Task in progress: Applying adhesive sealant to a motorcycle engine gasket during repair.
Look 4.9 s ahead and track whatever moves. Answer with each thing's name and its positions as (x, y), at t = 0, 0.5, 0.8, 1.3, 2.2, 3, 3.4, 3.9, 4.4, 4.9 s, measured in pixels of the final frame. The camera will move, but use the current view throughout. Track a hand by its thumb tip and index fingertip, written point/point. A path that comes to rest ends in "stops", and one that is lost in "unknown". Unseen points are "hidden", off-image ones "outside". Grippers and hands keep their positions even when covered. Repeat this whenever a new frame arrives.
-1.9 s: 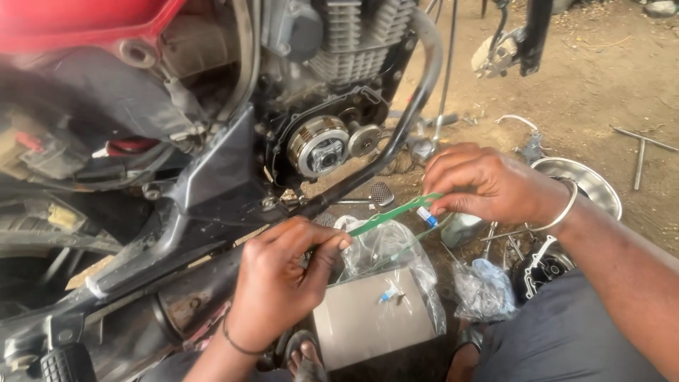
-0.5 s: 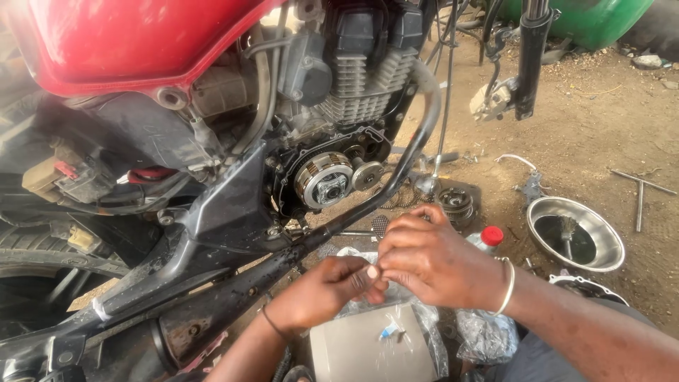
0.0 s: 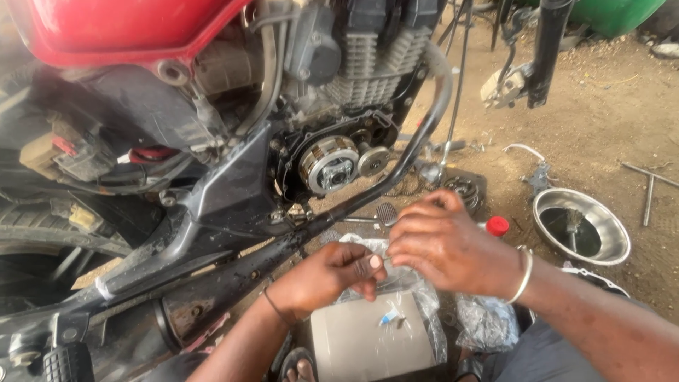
green engine gasket: (384, 263) (398, 245) (398, 245) (393, 243) (390, 243) (392, 238) (400, 228) (395, 237) (383, 224) (386, 226)
left hand: (376, 260)/(380, 279) (373, 245)/(377, 272) (377, 250)/(380, 273) (373, 248)/(375, 273) (364, 247)/(371, 269) (361, 243)/(371, 264) (360, 243)/(370, 263) (355, 243)/(366, 262) (341, 234)/(356, 257) (338, 239)/(353, 255)
right hand: (395, 263)/(392, 262) (439, 220)/(437, 222) (406, 267)/(397, 221) (416, 243)/(415, 234) (416, 238)/(414, 238) (420, 236)/(418, 232) (479, 179)/(480, 175) (421, 242)/(417, 235) (482, 188)/(479, 191) (438, 213)/(433, 208)

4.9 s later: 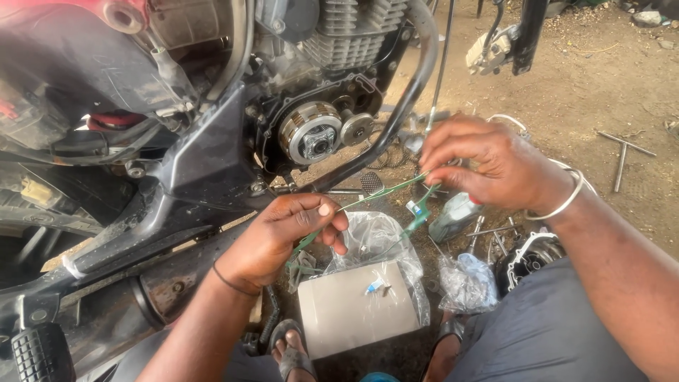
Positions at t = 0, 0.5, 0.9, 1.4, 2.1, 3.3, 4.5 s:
green engine gasket: (378, 194) (373, 190) (371, 219) (385, 203) (385, 197) (381, 188) (388, 201)
left hand: (328, 208)/(343, 225) (325, 208)/(341, 227) (360, 194)/(366, 203) (372, 189)/(378, 225) (375, 187)/(381, 223) (360, 180)/(388, 205) (382, 182)/(387, 216)
right hand: (432, 179)/(427, 175) (415, 182)/(401, 170) (401, 209)/(403, 210) (402, 214)/(408, 205) (393, 197)/(396, 193) (419, 187)/(423, 186) (402, 210)/(403, 201)

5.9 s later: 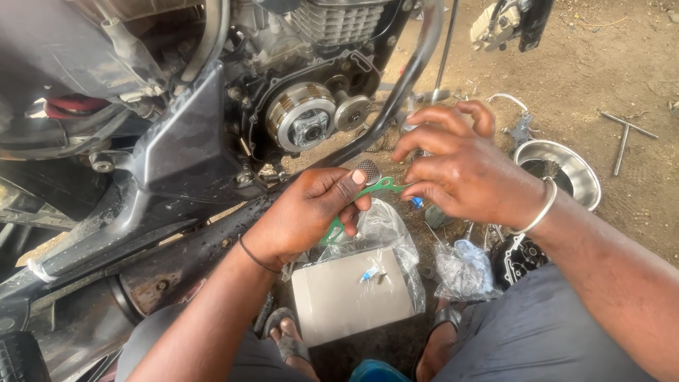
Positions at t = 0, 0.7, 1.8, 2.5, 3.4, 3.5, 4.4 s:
green engine gasket: (380, 187) (385, 178) (374, 170) (370, 161) (346, 156) (344, 143) (355, 161)
left hand: (362, 175)/(366, 210) (359, 170)/(362, 202) (347, 163)/(354, 196) (385, 205)/(364, 188) (367, 197)/(349, 180) (361, 187)/(337, 173) (362, 179)/(355, 182)
right hand: (405, 196)/(416, 195) (424, 177)/(428, 177) (420, 158)/(412, 133) (392, 241)/(429, 116) (374, 235)/(393, 128) (384, 232)/(411, 121) (429, 187)/(473, 74)

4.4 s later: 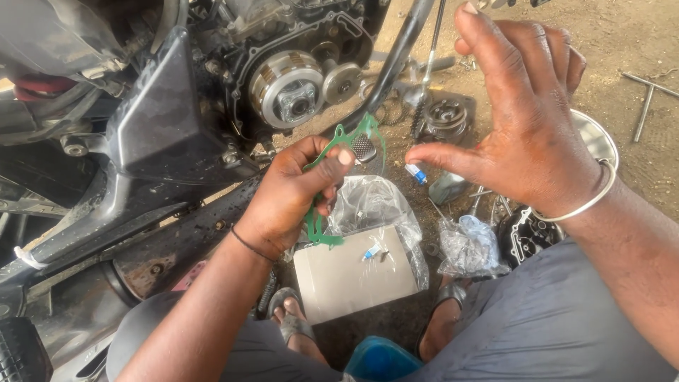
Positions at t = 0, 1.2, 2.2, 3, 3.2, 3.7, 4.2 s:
green engine gasket: (342, 140) (346, 161) (377, 192) (383, 195) (365, 203) (378, 206) (382, 205)
left hand: (349, 159)/(343, 163) (357, 195)/(365, 167) (314, 198)/(354, 160) (380, 209)/(383, 220) (372, 179)/(387, 203) (371, 218)/(387, 217) (371, 219)/(386, 221)
right hand: (422, 165)/(465, 30) (419, 158)/(452, 34) (422, 186)/(413, 181) (403, 195)/(398, 190) (401, 194)/(397, 186) (405, 199)/(397, 197) (392, 221)/(387, 197)

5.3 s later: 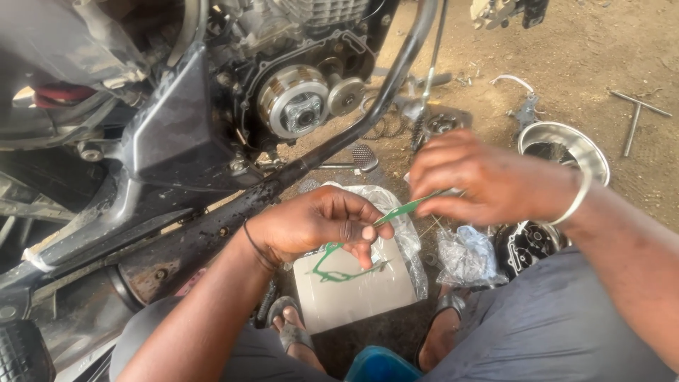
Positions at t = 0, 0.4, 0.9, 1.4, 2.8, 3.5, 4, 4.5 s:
green engine gasket: (386, 218) (391, 211) (386, 221) (381, 219) (380, 202) (377, 191) (369, 217) (358, 221)
left hand: (370, 233)/(386, 234) (372, 232)/(388, 232) (369, 240)/(388, 238) (365, 241)/(383, 237) (343, 232)/(365, 231) (336, 225)/(357, 223) (353, 210)/(374, 198) (382, 204)/(387, 208)
right hand: (422, 215)/(416, 209) (443, 186)/(414, 158) (431, 206)/(419, 209) (400, 231)/(399, 214) (448, 194)/(438, 143) (492, 123)/(494, 126) (416, 190)/(414, 190) (396, 203)/(408, 187)

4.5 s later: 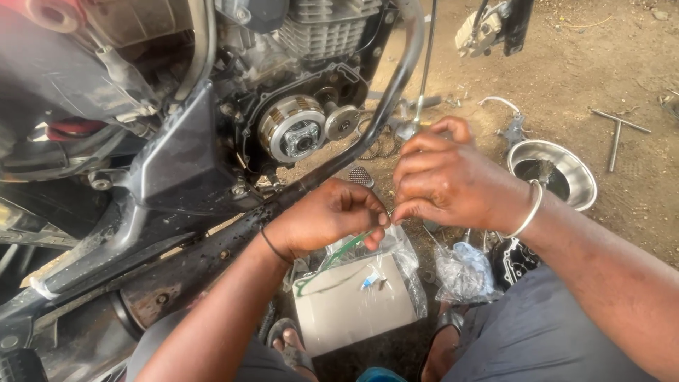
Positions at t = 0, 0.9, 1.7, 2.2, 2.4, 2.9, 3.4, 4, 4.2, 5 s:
green engine gasket: (359, 240) (351, 238) (381, 220) (389, 216) (380, 217) (370, 206) (374, 195) (363, 208) (367, 210) (379, 204)
left hand: (381, 223)/(386, 227) (373, 216)/(375, 229) (358, 227)/(366, 237) (356, 231)/(364, 243) (353, 225)/(357, 240) (335, 216)/(339, 229) (323, 215)/(329, 226) (329, 223)/(335, 234) (336, 225)/(340, 238) (372, 199)/(376, 225)
right hand: (394, 222)/(405, 206) (387, 221)/(387, 215) (454, 177)/(477, 163) (414, 207)/(431, 194) (427, 203)/(421, 202) (442, 191)/(438, 188) (461, 153)/(453, 164) (416, 185)/(405, 176) (421, 176)/(427, 179) (411, 190)/(415, 190)

